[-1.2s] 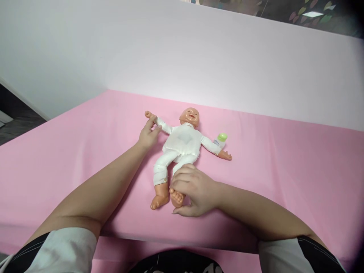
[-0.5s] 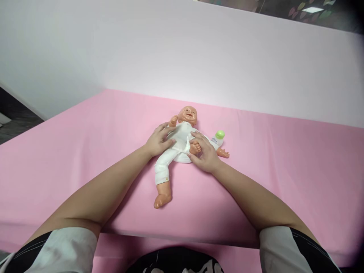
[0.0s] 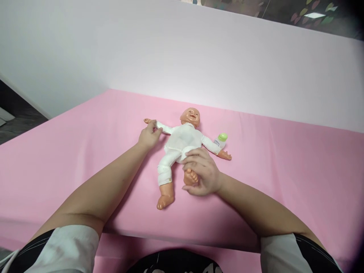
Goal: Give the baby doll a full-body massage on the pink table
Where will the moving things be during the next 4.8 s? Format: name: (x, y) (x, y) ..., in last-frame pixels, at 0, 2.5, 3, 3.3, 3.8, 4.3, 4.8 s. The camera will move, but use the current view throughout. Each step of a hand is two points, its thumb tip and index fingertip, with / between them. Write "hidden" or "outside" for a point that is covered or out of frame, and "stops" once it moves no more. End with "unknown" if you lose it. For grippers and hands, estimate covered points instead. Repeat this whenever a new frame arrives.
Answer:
baby doll with white cloth body: (183, 143) (170, 133) (176, 138) (181, 139) (180, 138) (182, 137) (183, 137)
right hand: (181, 190)/(183, 173) (203, 138)/(206, 131) (205, 140)/(202, 137) (204, 142)/(200, 138) (181, 155)/(185, 140) (182, 162)/(189, 136) (186, 153)/(191, 137)

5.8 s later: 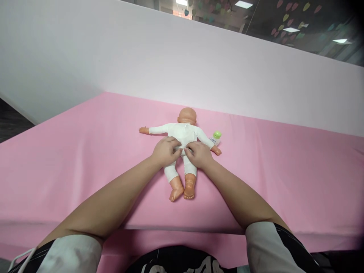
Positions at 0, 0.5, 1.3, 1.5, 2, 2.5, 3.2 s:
left hand: (181, 150)/(182, 146) (180, 144)/(181, 144) (182, 146)/(184, 141) (183, 146)/(185, 142) (183, 140)/(183, 139) (184, 141)/(184, 137) (184, 141)/(184, 129)
right hand: (185, 148)/(186, 151) (185, 149)/(185, 145) (186, 146)/(185, 141) (186, 147)/(184, 143) (188, 139)/(187, 139) (187, 140)/(185, 137) (187, 141)/(186, 132)

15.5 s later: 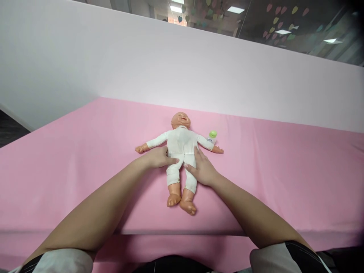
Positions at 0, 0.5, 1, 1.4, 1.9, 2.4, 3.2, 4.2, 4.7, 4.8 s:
baby doll with white cloth body: (182, 147) (178, 146) (181, 149) (180, 149) (181, 150) (181, 157) stops
left hand: (180, 160)/(173, 157) (172, 128)/(168, 131) unknown

